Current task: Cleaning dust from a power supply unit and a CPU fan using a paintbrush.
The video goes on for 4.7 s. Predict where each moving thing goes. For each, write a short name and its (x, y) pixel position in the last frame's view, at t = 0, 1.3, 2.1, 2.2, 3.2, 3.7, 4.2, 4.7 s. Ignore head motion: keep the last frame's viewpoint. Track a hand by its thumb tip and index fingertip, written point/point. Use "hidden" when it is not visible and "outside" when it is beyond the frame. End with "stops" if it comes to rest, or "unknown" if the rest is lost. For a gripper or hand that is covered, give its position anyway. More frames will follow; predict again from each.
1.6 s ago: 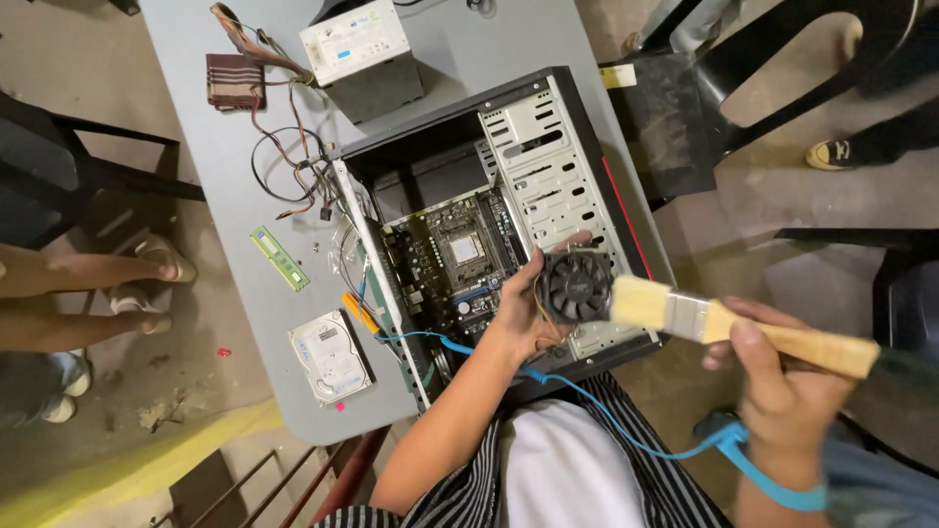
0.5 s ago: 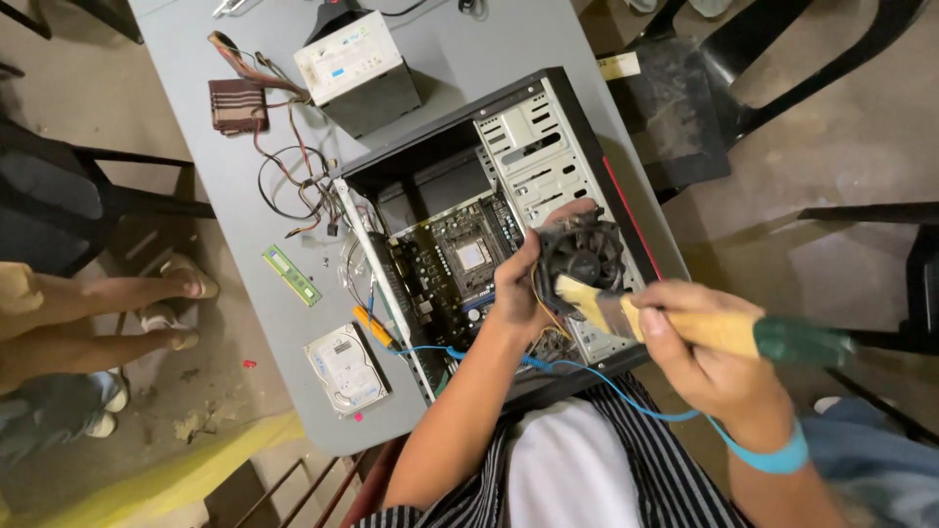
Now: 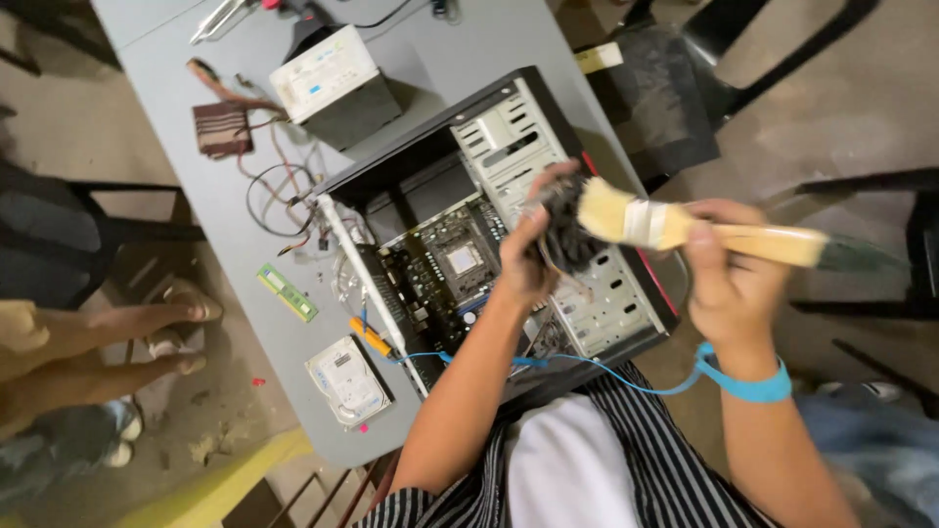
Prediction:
black CPU fan with metal heatsink: (569, 223) (631, 196) (648, 201) (653, 207) (677, 206) (392, 397) (400, 442) (349, 489)
wooden paintbrush with green tip: (734, 239) (753, 234) (772, 240) (783, 243) (866, 201) (623, 337) (399, 461) (334, 480)
left hand: (544, 215)/(575, 168) (615, 169)/(645, 147) (638, 165)/(680, 152) (641, 166)/(684, 153) (661, 168)/(708, 158) (324, 407)/(371, 321) (345, 444)/(360, 397) (303, 497)/(323, 449)
right hand: (704, 231)/(695, 219) (727, 216)/(720, 209) (754, 218)/(759, 213) (760, 218)/(762, 213) (826, 220)/(848, 216) (625, 228)/(621, 212) (375, 483)/(352, 465) (316, 487)/(307, 485)

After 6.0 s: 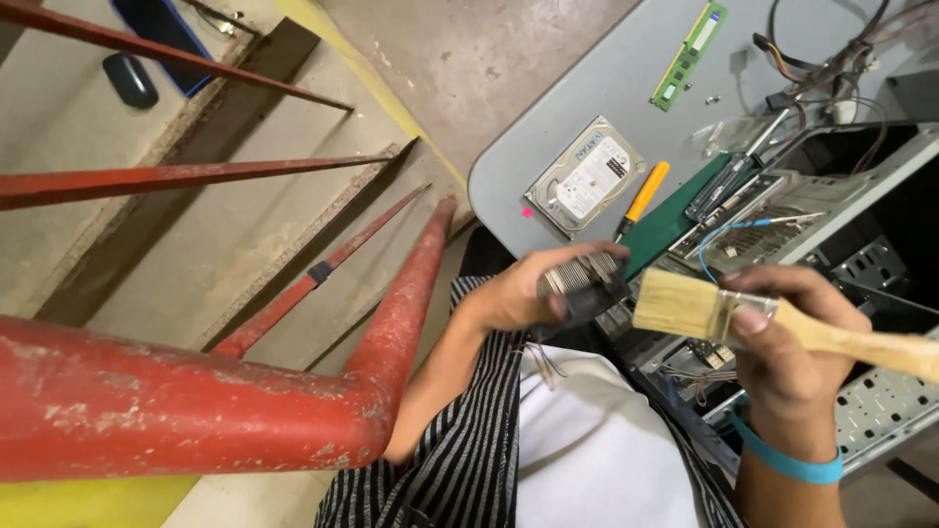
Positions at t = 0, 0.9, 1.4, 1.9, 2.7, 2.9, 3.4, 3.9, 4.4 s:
black CPU fan with metal heatsink: (584, 286) (579, 252) (629, 261) (639, 264) (644, 303) (613, 234) (608, 231) (586, 219) (572, 212)
wooden paintbrush with green tip: (800, 326) (739, 318) (689, 296) (693, 302) (711, 302) outside (818, 313) (775, 266) (773, 271)
left hand: (569, 302)/(610, 246) (535, 201)/(599, 209) (612, 223)/(600, 213) (615, 236)/(647, 205) (643, 299)/(656, 259) (598, 240)/(615, 217) (588, 225)/(603, 230) (563, 207)/(583, 219) (560, 208)/(571, 203)
right hand: (733, 312)/(736, 283) (664, 301)/(715, 268) (618, 292)/(690, 247) (621, 291)/(696, 253) (663, 354)/(679, 259) (932, 319)/(925, 242) (758, 278)/(732, 254) (699, 237)/(682, 209) (697, 245)/(682, 224)

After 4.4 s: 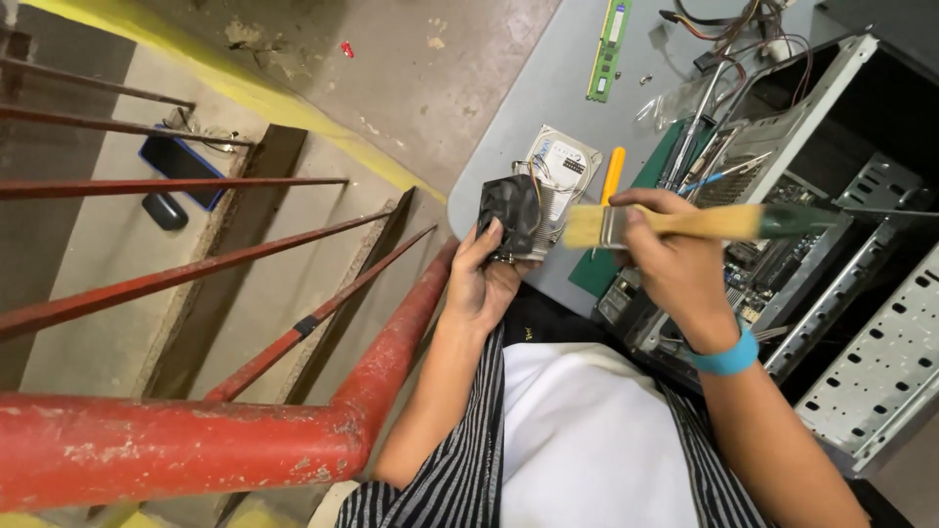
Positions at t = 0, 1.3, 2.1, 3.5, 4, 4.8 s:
black CPU fan with metal heatsink: (514, 219) (523, 236) (524, 219) (532, 262) (530, 264) (561, 263)
wooden paintbrush with green tip: (697, 223) (722, 242) (699, 245) (753, 316) (736, 296) (708, 322)
left hand: (501, 218)/(511, 211) (506, 235)/(516, 224) (507, 225)/(518, 211) (518, 214)/(589, 237) (481, 239)/(566, 235) (532, 228)/(588, 206)
right hand: (621, 218)/(605, 203) (631, 218)/(616, 197) (633, 228)/(620, 209) (657, 275)/(671, 258) (671, 251)/(671, 230) (637, 283)/(627, 269)

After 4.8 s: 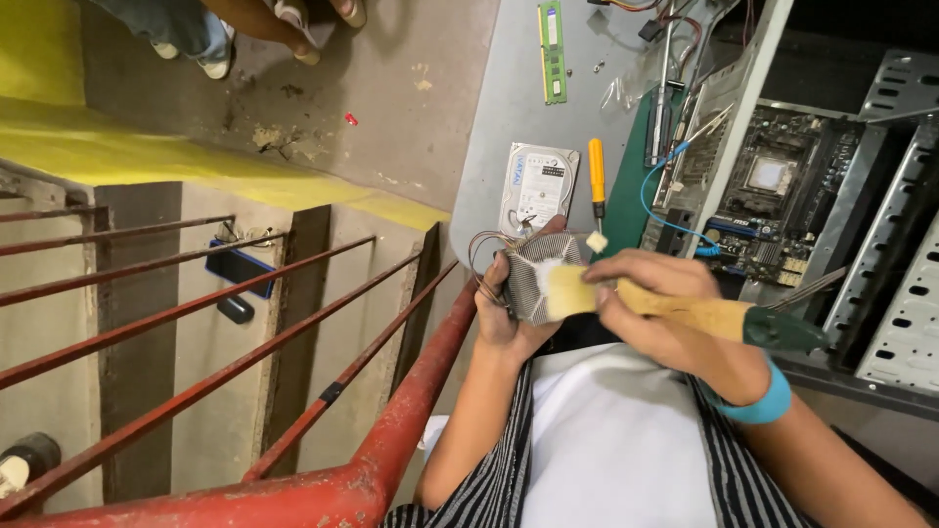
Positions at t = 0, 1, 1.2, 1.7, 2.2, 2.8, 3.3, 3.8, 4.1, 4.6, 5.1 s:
black CPU fan with metal heatsink: (543, 279) (549, 278) (550, 277) (544, 282) (551, 292) (548, 282) (549, 284) (537, 274) (510, 279) (512, 275) (519, 273)
wooden paintbrush with green tip: (678, 309) (707, 331) (674, 312) (713, 278) (667, 297) (727, 285) (686, 284) (738, 288) (701, 317) (740, 321) (702, 328)
left hand: (501, 256)/(557, 216) (509, 261)/(553, 216) (508, 261)/(549, 215) (512, 251)/(559, 225) (524, 249)/(572, 252) (527, 250)/(548, 223) (533, 252)/(544, 219) (486, 264)/(522, 211) (462, 281)/(489, 211) (455, 291)/(463, 214) (460, 285)/(475, 225)
right hand: (598, 287)/(585, 277) (604, 317)/(584, 310) (608, 285)/(596, 273) (615, 264)/(599, 251) (577, 287)/(577, 276) (622, 278)/(616, 262) (602, 280)/(599, 260) (653, 283)/(654, 265) (612, 307)/(627, 291) (644, 291)/(659, 283) (617, 314)/(631, 316)

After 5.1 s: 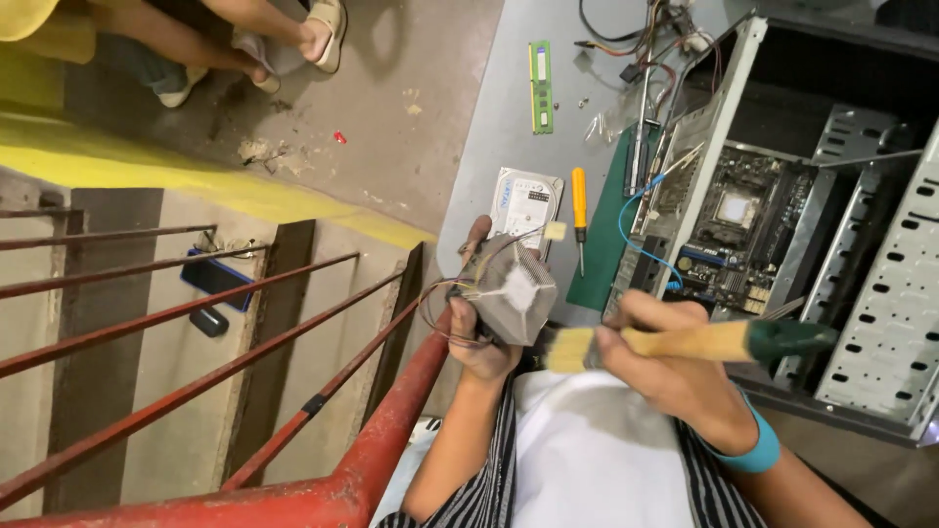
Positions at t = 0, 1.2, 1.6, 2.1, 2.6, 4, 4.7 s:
black CPU fan with metal heatsink: (509, 289) (473, 281) (502, 298) (518, 298) (547, 338) (617, 298) (564, 222)
wooden paintbrush with green tip: (682, 343) (655, 287) (674, 275) (682, 296) (677, 268) (834, 274) (699, 188)
left hand: (452, 298)/(467, 241) (408, 280)/(452, 207) (452, 270)/(516, 233) (474, 270)/(532, 237) (534, 326)/(591, 300) (634, 337)/(614, 233) (582, 254)/(545, 163)
right hand: (603, 328)/(615, 331) (583, 274)/(589, 259) (582, 269)/(592, 252) (596, 277)/(603, 267) (619, 311)/(614, 279) (724, 259)/(719, 256) (643, 192)/(637, 189)

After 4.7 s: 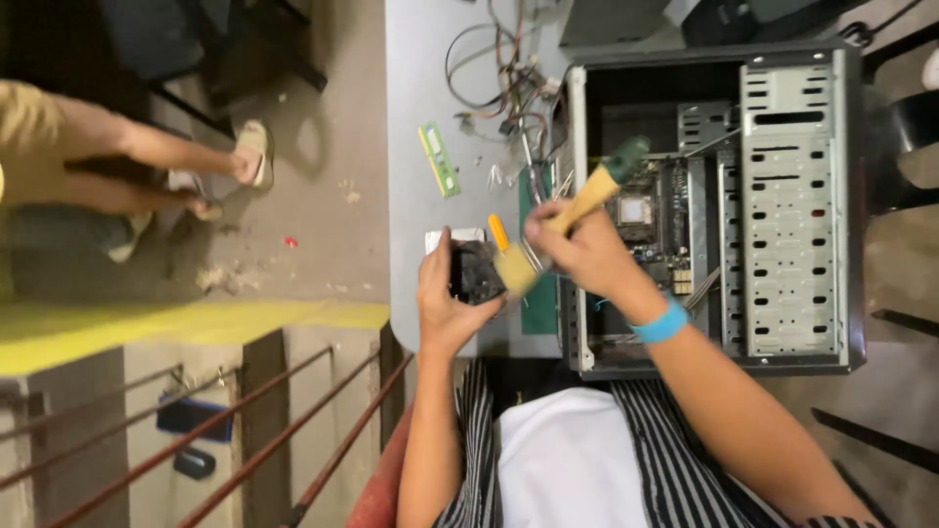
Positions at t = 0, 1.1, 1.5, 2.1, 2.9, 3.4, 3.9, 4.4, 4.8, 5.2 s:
black CPU fan with metal heatsink: (477, 273) (473, 262) (470, 262) (484, 269) (494, 275) (505, 280) (514, 280) (525, 279) (510, 279) (510, 274)
wooden paintbrush with green tip: (569, 216) (564, 221) (570, 218) (557, 259) (575, 236) (633, 213) (629, 235) (607, 240) (640, 212) (581, 255)
left hand: (503, 295)/(442, 230) (503, 282)/(436, 216) (503, 283)/(429, 219) (522, 295)/(446, 225) (521, 298)/(459, 226) (534, 306)/(471, 232) (541, 302)/(479, 227) (541, 300)/(491, 222) (544, 314)/(469, 224) (526, 299)/(484, 223)
right hand: (525, 232)/(524, 230) (524, 239)/(516, 231) (522, 220)/(518, 211) (515, 257)/(511, 247) (527, 250)/(524, 243) (563, 235)/(560, 229) (557, 234)/(557, 233) (535, 256)/(531, 248) (597, 203)/(597, 164) (533, 318)/(557, 221)

